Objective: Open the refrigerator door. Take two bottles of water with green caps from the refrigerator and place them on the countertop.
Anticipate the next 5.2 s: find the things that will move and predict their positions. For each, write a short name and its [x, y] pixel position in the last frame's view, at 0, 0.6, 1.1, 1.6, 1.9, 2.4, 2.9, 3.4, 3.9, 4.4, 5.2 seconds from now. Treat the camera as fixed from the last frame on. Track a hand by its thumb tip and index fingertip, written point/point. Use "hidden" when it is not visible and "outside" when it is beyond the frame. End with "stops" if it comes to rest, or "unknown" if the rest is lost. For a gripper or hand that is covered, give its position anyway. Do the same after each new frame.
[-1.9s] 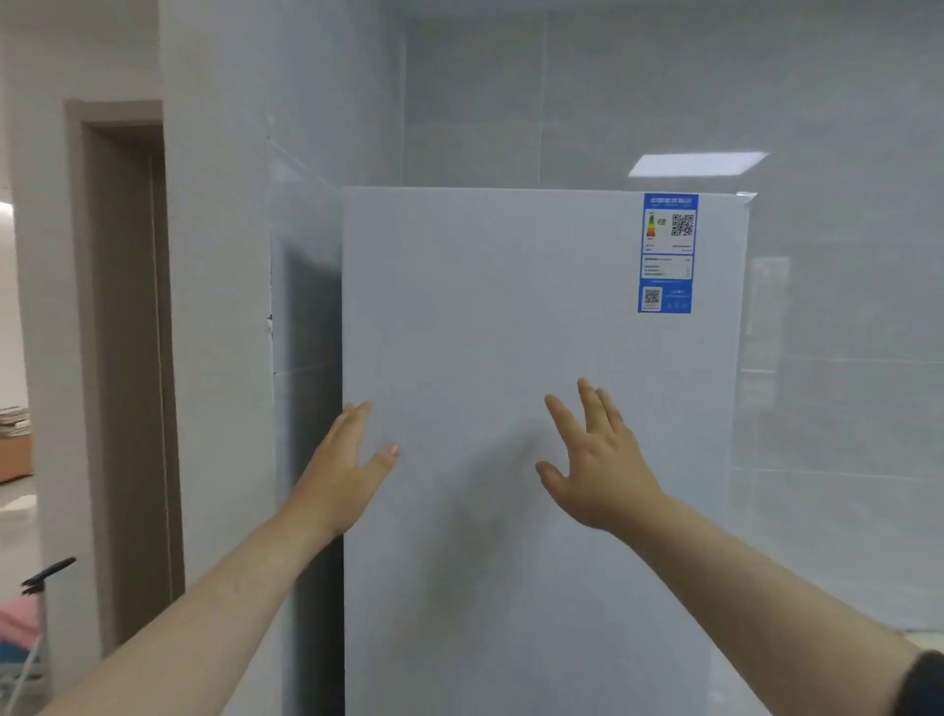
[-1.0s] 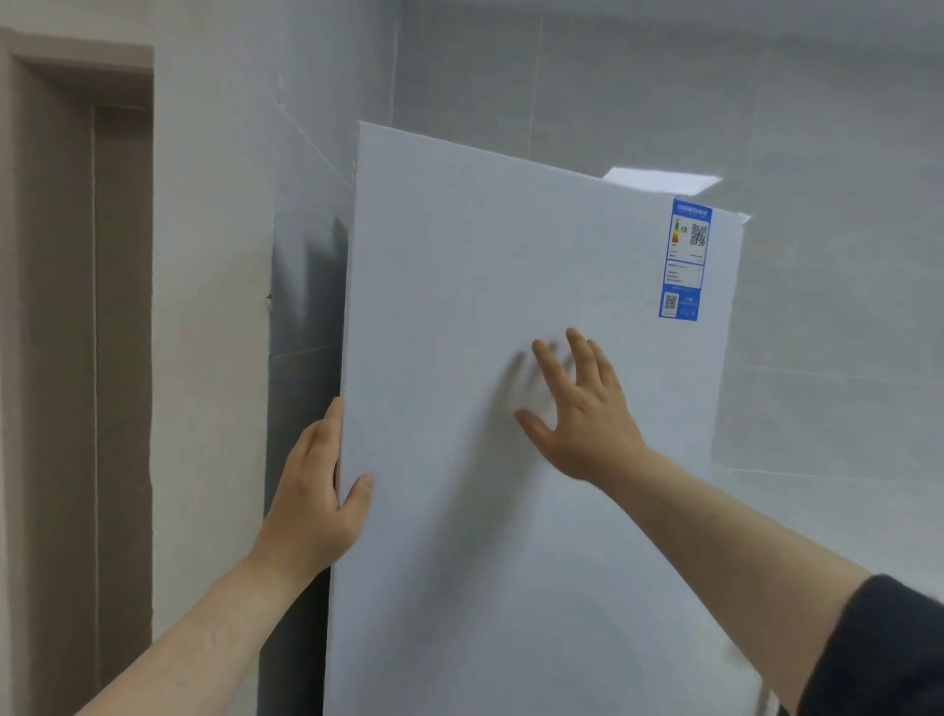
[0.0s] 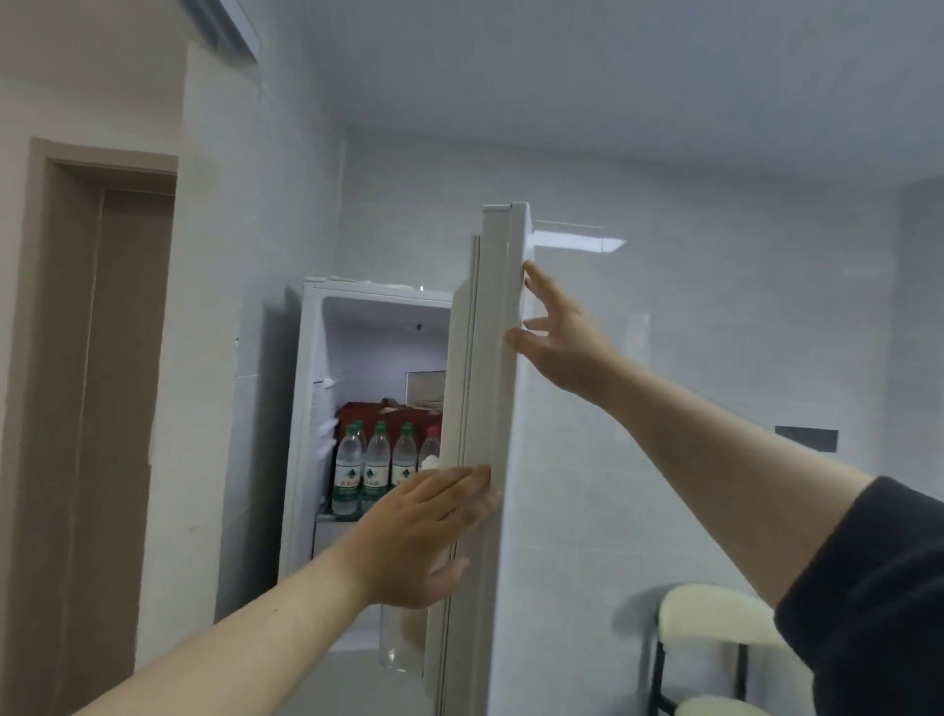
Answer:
white refrigerator door: [479, 509] [604, 507] [623, 493] [633, 473] stops
green-capped water bottle: [348, 472] [348, 472] [348, 472] [348, 472] [348, 472] [348, 472] [348, 472] [354, 467] [362, 444] [417, 431] [929, 696]
green-capped water bottle: [376, 471] [376, 471] [376, 471] [376, 471] [376, 471] [376, 471] [376, 471] [383, 467] [397, 438] [448, 440] outside
left hand: [465, 559]/[495, 489] [685, 578]/[717, 512] [658, 502]/[681, 436] [326, 324]/[307, 278] [292, 339]/[277, 298] [335, 404]/[326, 373] [368, 433]/[359, 413] [368, 452]/[359, 440] [374, 432]/[367, 417] [424, 416]/[436, 392] outside
right hand: [510, 332]/[525, 260] [731, 308]/[705, 308] [754, 295]/[763, 269] [596, 334]/[606, 294] [524, 349]/[541, 313] [395, 421]/[410, 398] [381, 432]/[401, 419] [372, 450]/[383, 439] [386, 426]/[410, 407] [443, 420]/[459, 400] outside

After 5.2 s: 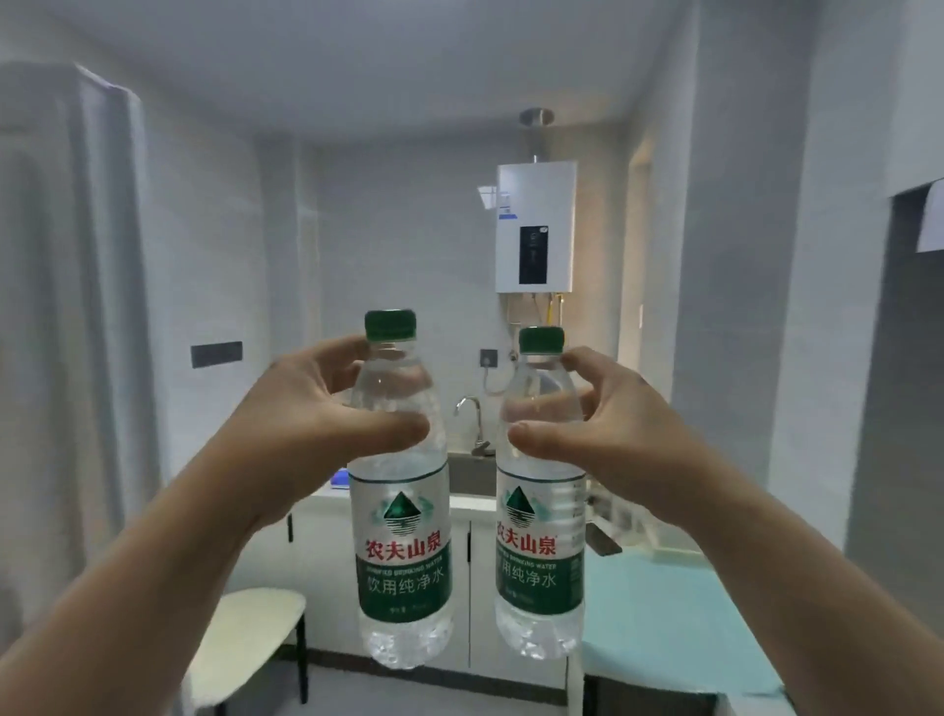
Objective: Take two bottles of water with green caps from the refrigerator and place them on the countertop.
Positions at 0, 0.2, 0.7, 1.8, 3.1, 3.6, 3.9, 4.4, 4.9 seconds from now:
green-capped water bottle: [400, 492] [539, 473] [630, 454] [617, 523] hidden hidden hidden hidden hidden
green-capped water bottle: [540, 495] [688, 481] [719, 452] [648, 509] [632, 527] stops
left hand: [419, 444]/[422, 361] [560, 433]/[558, 382] [648, 434]/[646, 406] [626, 518]/[625, 497] [547, 384]/[524, 348] [421, 389]/[353, 306] [13, 554]/outside unknown
right hand: [504, 443]/[525, 362] [655, 438]/[656, 373] [700, 442]/[711, 411] [641, 522]/[646, 508] [572, 385]/[564, 361] [454, 376]/[419, 330] [240, 468]/[199, 356] unknown

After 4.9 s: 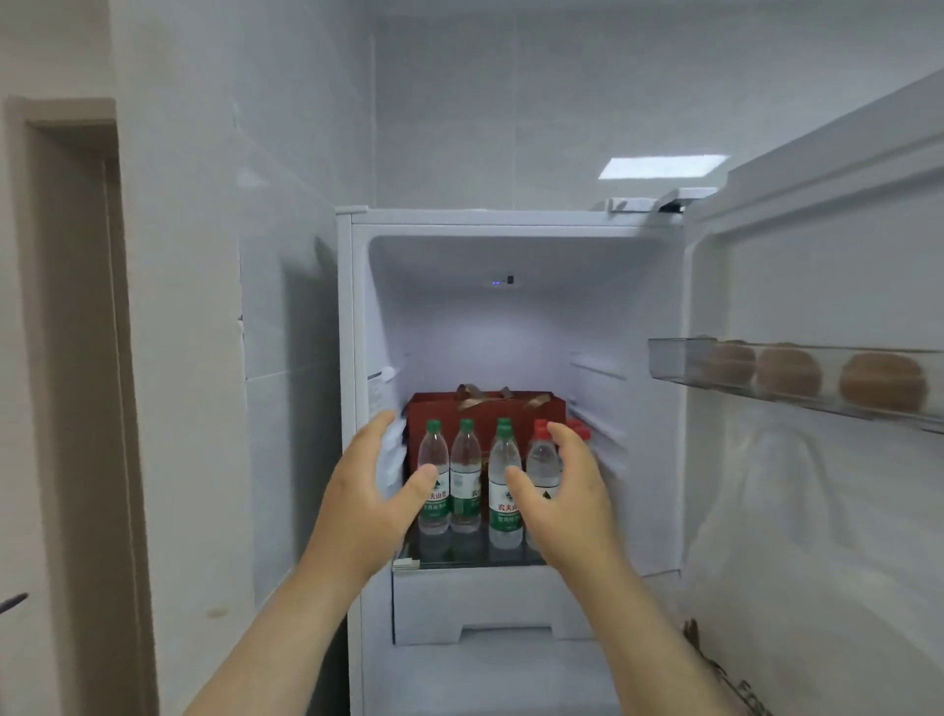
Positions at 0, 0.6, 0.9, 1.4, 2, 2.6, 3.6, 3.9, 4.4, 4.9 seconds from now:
green-capped water bottle: [434, 477] [434, 477] [436, 477] [431, 481] [440, 450] [600, 491] hidden hidden hidden hidden
green-capped water bottle: [504, 490] [504, 490] [504, 489] [498, 489] [519, 470] [802, 554] hidden hidden hidden hidden
left hand: [430, 464]/[396, 404] [451, 424]/[418, 406] [447, 451]/[423, 437] [454, 451]/[434, 438] [462, 414]/[449, 395] [631, 440]/[639, 391] unknown
right hand: [506, 465]/[545, 416] [482, 428]/[510, 405] [487, 443]/[504, 425] [474, 471]/[494, 443] [489, 434]/[513, 405] [734, 466]/[778, 385] unknown

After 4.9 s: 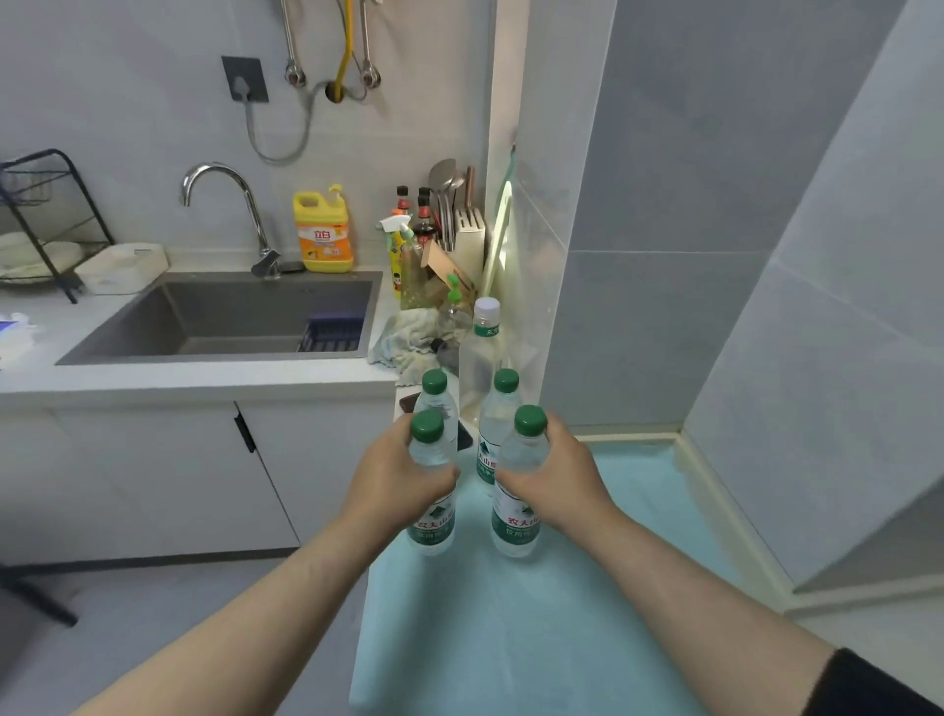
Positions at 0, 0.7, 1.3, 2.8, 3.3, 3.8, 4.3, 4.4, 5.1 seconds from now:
green-capped water bottle: [521, 483] [505, 481] [497, 482] stops
left hand: [455, 470]/[445, 431] [465, 472]/[446, 418] [239, 353]/[202, 279] unknown
right hand: [495, 471]/[512, 425] [478, 477]/[511, 420] [377, 364]/[414, 293] unknown

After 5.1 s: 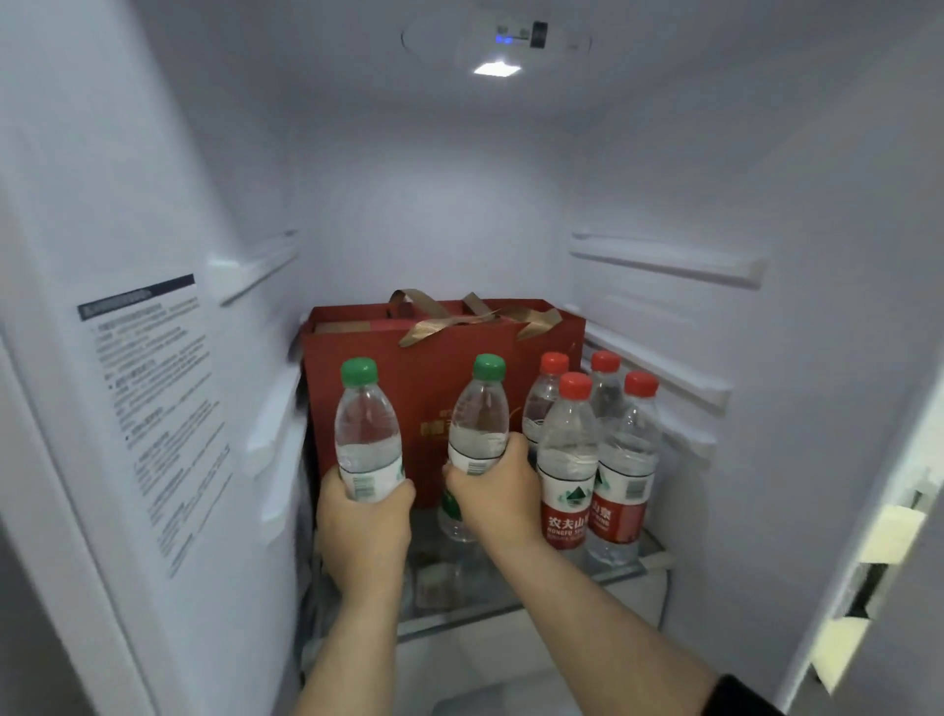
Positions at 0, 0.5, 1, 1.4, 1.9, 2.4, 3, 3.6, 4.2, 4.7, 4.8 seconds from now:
green-capped water bottle: [370, 465] [435, 390] hidden hidden hidden hidden hidden hidden hidden hidden hidden
green-capped water bottle: [476, 449] [598, 406] hidden hidden hidden hidden hidden hidden hidden hidden hidden
left hand: [407, 483]/[370, 463] [490, 443]/[451, 391] unknown
right hand: [442, 469]/[482, 446] [546, 453]/[592, 389] unknown

